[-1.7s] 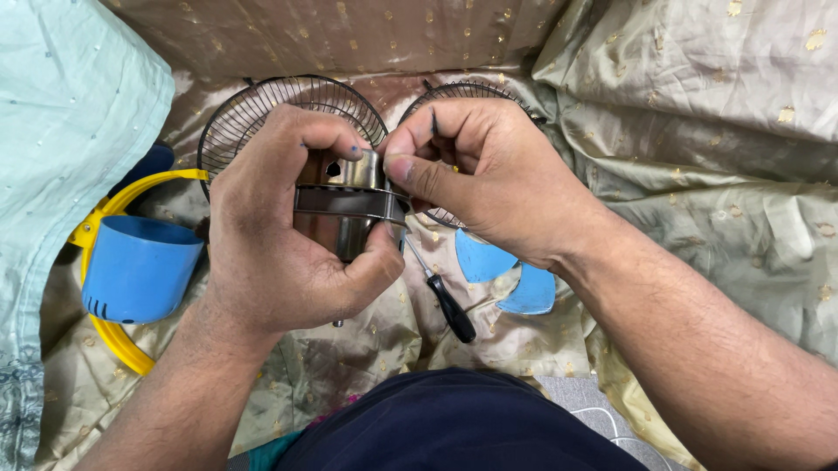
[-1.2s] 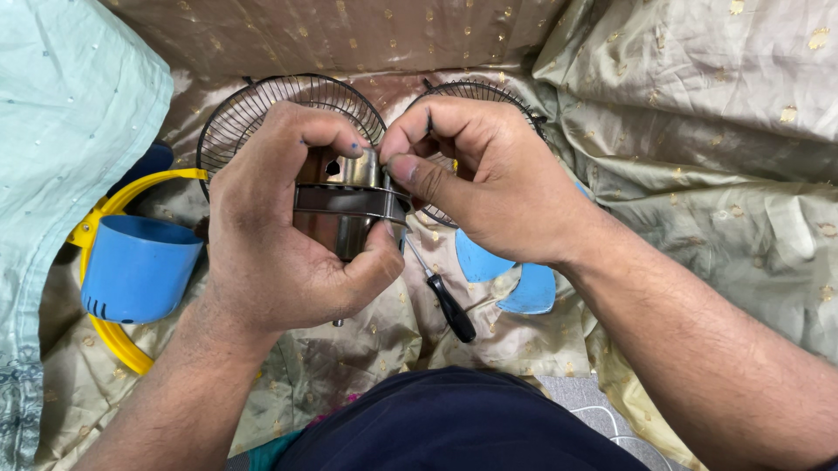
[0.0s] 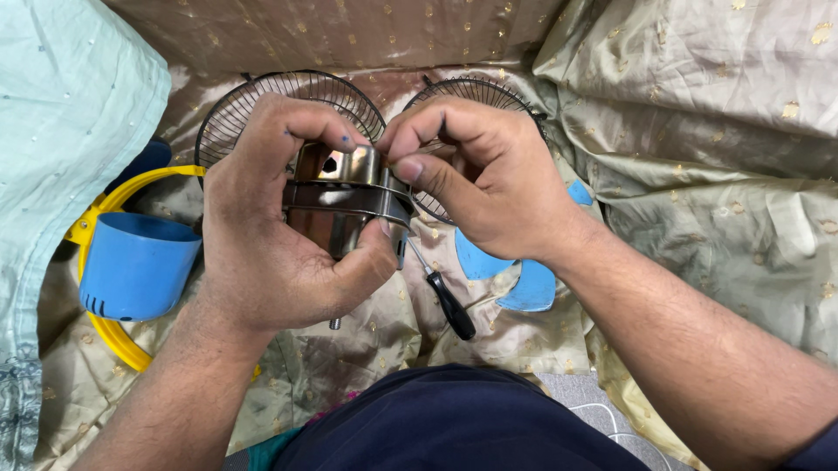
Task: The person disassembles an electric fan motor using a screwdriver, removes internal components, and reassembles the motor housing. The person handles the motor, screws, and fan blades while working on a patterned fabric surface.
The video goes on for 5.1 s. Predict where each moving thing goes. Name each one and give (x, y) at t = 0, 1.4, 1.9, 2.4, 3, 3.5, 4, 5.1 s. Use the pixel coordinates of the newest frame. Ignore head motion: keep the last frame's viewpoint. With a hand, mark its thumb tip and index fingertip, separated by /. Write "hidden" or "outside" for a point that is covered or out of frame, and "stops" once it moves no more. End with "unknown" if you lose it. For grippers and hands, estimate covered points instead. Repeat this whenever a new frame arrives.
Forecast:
metal fan motor: (342, 200) (351, 200) (354, 206) (349, 198) (359, 208) (367, 230) (388, 276) (338, 217)
left hand: (377, 217)/(339, 129) (383, 225)/(353, 151) (390, 229)/(362, 159) (386, 217)/(352, 144) (393, 227)/(361, 152) (358, 199)/(344, 168) (386, 256)/(372, 231) (368, 233)/(305, 172)
right hand: (398, 169)/(397, 160) (405, 162)/(394, 156) (397, 177)/(410, 162) (400, 161)/(403, 157) (403, 130)/(393, 155) (379, 226)/(382, 188) (411, 250)/(388, 244) (439, 308)/(443, 280)

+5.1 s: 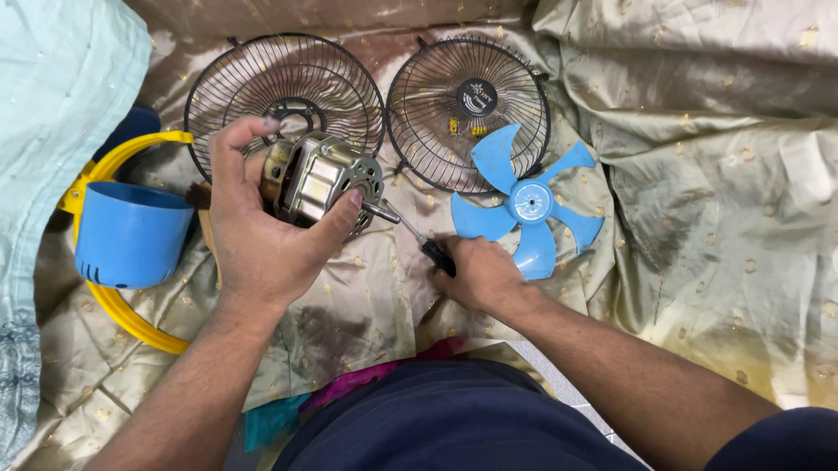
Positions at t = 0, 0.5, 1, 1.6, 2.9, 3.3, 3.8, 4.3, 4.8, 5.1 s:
metal fan motor: (318, 183) (289, 148) (266, 133) (251, 132) (254, 161) (263, 163) (271, 165) (284, 174) stops
black-handled screwdriver: (427, 245) (472, 172) (443, 177) hidden (385, 200) (374, 199) (390, 196) (395, 203) (401, 207) (387, 211)
left hand: (351, 200)/(279, 135) (329, 165)/(255, 84) (323, 150)/(239, 73) (312, 158)/(216, 74) (310, 185)/(233, 85) (316, 187)/(239, 95) (318, 194)/(255, 102) (327, 198)/(274, 116) (325, 204)/(265, 116) (328, 206)/(270, 107)
right hand: (439, 278)/(443, 250) (486, 226)/(497, 196) (466, 228)/(473, 196) (454, 238)/(457, 205) (474, 214)/(472, 252) (460, 235)/(473, 245) (466, 239)/(481, 240) (471, 238)/(481, 238) (471, 251)/(484, 233) (467, 263)/(473, 222)

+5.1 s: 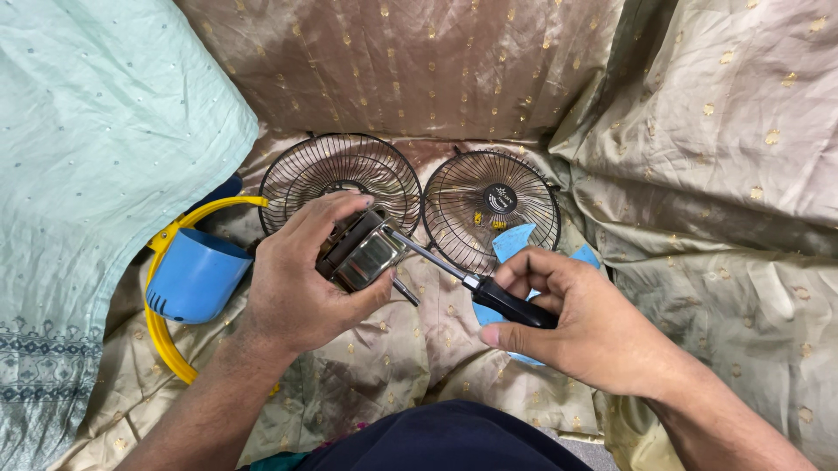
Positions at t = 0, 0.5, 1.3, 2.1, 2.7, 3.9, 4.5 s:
right hand: (493, 333)/(498, 300) (493, 316)/(494, 291) (492, 309)/(493, 319) (485, 325)/(502, 308) (486, 308)/(492, 315) (490, 326)/(506, 306) (492, 300)/(496, 313)

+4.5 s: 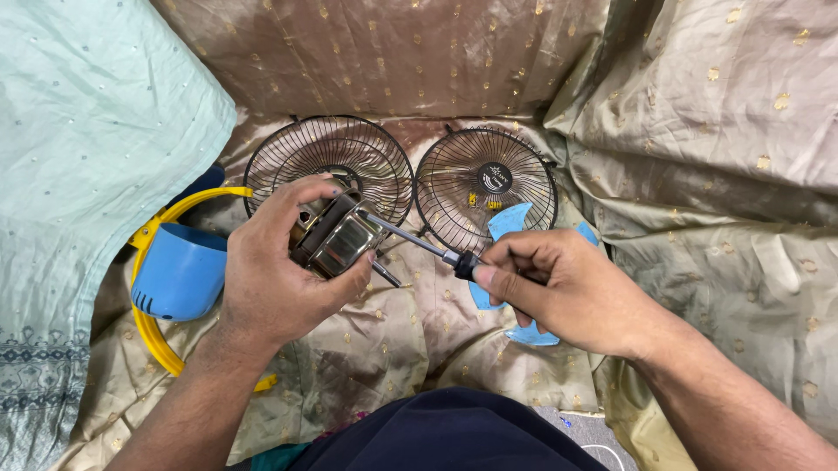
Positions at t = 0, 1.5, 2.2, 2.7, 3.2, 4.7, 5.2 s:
metal fan motor: (335, 234) (330, 218) (330, 227) (338, 239) (342, 244) (345, 249) (350, 252)
black-handled screwdriver: (457, 260) (450, 266) (449, 259) (451, 273) (459, 268) (451, 282) (455, 284)
left hand: (364, 257)/(334, 192) (365, 238)/(319, 183) (369, 246)/(322, 189) (374, 253)/(332, 202) (375, 263)/(339, 201) (374, 272)/(344, 205) (379, 277)/(348, 218)
right hand: (484, 284)/(490, 297) (464, 313)/(474, 288) (459, 294)/(477, 293) (463, 303)/(487, 318) (466, 301)/(477, 267) (451, 304)/(465, 332) (458, 304)/(471, 318)

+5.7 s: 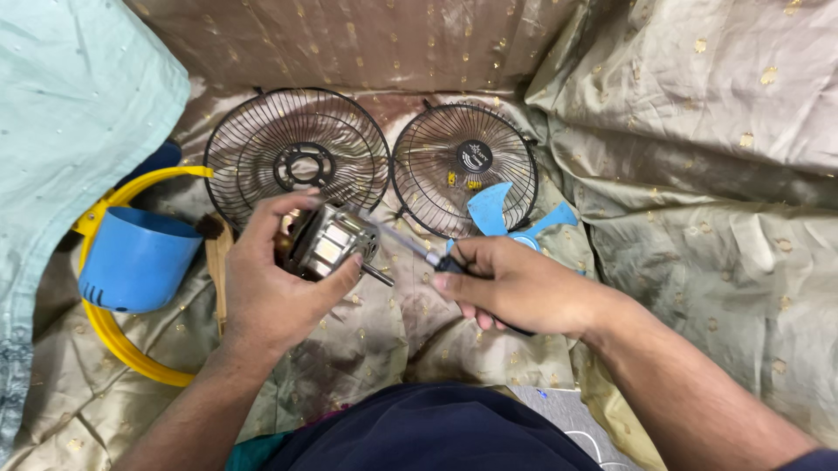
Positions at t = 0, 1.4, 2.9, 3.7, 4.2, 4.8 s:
metal fan motor: (325, 243) (407, 281) (401, 280) (402, 280) (402, 289) (402, 289)
black-handled screwdriver: (439, 262) (436, 255) (420, 262) (425, 265) (437, 263) (414, 264)
wooden brush: (217, 266) (217, 266) (210, 276) (211, 284) stops
left hand: (358, 261)/(318, 203) (335, 285)/(312, 261) (294, 260)/(281, 258) (299, 267)/(287, 265) (298, 263)/(291, 255) (382, 290)/(384, 272)
right hand: (434, 279)/(455, 300) (399, 305)/(425, 269) (391, 311)/(426, 258) (391, 311)/(420, 256) (404, 263)/(427, 271) (388, 284)/(399, 292)

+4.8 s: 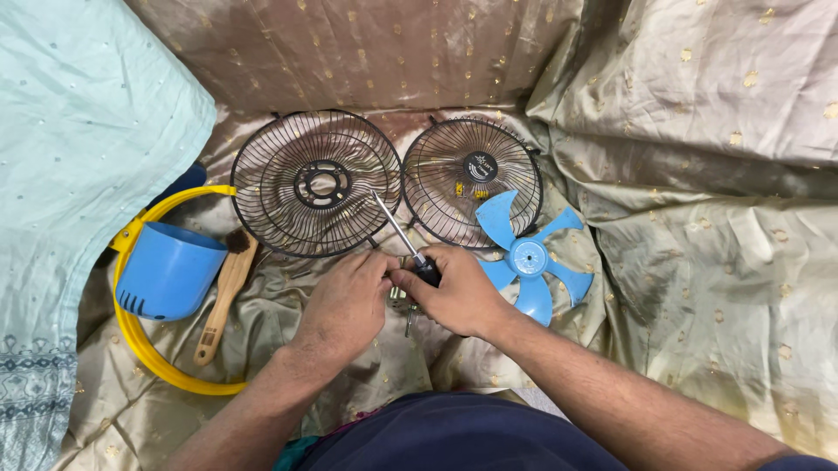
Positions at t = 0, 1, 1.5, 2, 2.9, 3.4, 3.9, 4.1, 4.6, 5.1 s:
metal fan motor: (403, 290) (403, 290) (403, 290) (403, 290) (402, 280) (391, 256) (347, 144) (354, 145) (362, 150) (367, 154)
black-handled screwdriver: (418, 258) (460, 230) (449, 241) (453, 233) (502, 242) (497, 241) (511, 182) (516, 174) (512, 172) (535, 169)
left hand: (388, 283)/(389, 266) (416, 257)/(415, 257) (411, 245)/(414, 247) (414, 244)/(410, 241) (422, 303)/(427, 253) (425, 251)/(393, 220) (329, 135)/(301, 81) (357, 141)/(291, 78) (330, 107)/(332, 118) (370, 139)/(334, 110)
right hand: (394, 277)/(404, 285) (440, 247)/(438, 246) (427, 258)/(422, 255) (426, 238)/(425, 243) (480, 243)/(480, 252) (473, 245)/(469, 251) (476, 188)/(476, 198) (478, 180)/(477, 189) (472, 180)/(464, 187) (494, 173)/(486, 179)

